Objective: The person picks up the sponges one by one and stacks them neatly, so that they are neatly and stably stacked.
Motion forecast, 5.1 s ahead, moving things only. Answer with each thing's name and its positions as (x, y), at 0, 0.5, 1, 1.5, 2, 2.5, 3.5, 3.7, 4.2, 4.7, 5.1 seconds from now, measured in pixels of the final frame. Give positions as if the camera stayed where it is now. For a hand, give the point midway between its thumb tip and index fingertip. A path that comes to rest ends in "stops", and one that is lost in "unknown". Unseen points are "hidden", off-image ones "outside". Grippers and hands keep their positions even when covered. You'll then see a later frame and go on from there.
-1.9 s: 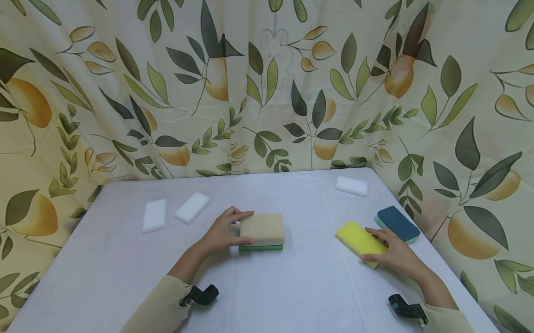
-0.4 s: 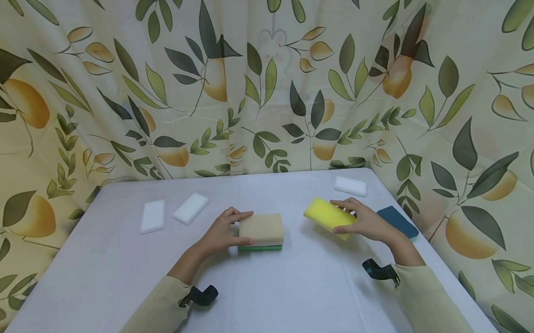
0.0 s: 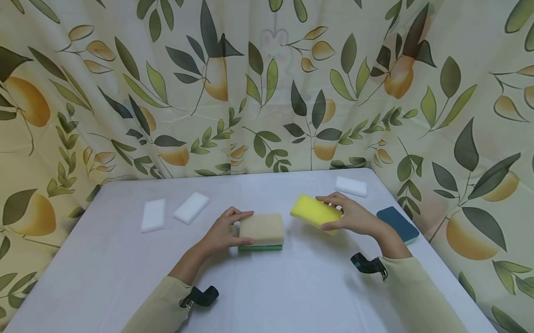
yellow sponge: (316, 214) (301, 212) (288, 214) (280, 217) (272, 221) (266, 222) stops
right hand: (327, 212) (311, 211) (299, 212) (292, 216) (285, 219) (279, 221) stops

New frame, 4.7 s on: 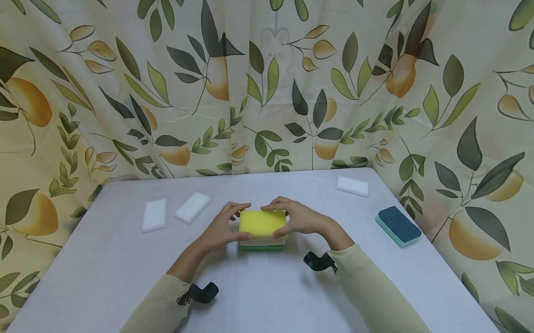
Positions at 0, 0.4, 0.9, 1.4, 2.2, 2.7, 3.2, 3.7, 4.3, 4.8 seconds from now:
right hand: (275, 223) (276, 222) (278, 223) (291, 216) (374, 200) (402, 202) (414, 215) (410, 222) stops

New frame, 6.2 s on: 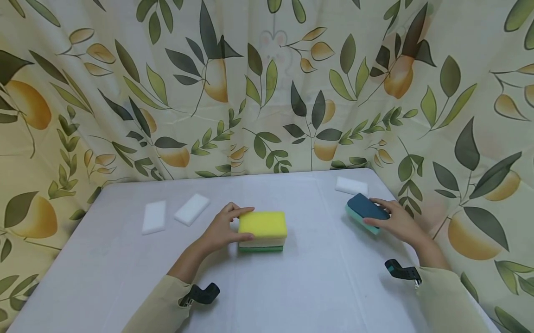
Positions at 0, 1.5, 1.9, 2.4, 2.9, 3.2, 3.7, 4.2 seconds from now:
blue and teal sponge: (368, 213) (317, 201) (309, 202) (302, 204) (293, 205) (287, 207) (279, 210) (272, 214)
right hand: (376, 209) (325, 198) (317, 199) (310, 200) (301, 204) (295, 205) (287, 207) (281, 212)

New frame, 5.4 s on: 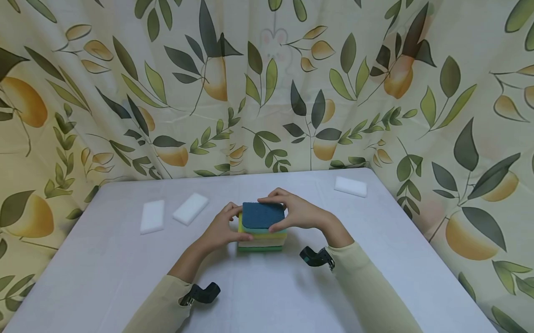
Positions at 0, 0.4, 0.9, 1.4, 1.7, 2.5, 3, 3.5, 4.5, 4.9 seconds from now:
right hand: (272, 215) (272, 215) (273, 215) (272, 215) (273, 215) (281, 214) (311, 196) (343, 178) (367, 181) (368, 184)

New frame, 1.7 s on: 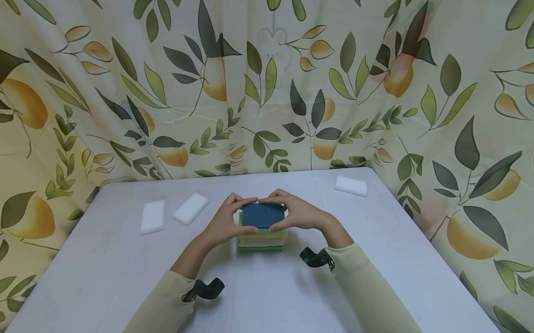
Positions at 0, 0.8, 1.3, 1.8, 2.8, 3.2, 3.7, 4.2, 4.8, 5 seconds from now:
right hand: (273, 215) (281, 214) (311, 196) (343, 178) (367, 180) (368, 184) (367, 185) (366, 188) (363, 186) (360, 185)

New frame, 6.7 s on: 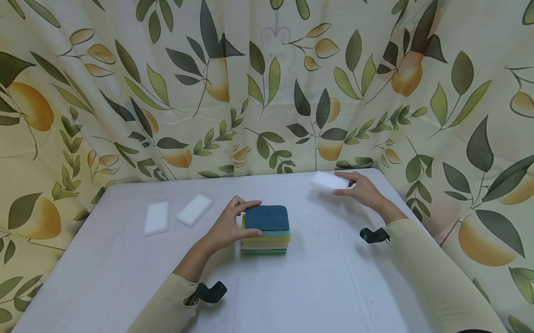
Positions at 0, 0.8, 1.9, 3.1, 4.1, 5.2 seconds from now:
white sponge: (330, 182) (314, 182) (294, 193) (272, 210) (268, 213) (268, 214)
right hand: (343, 182) (328, 184) (308, 194) (286, 210) (282, 214) (281, 213)

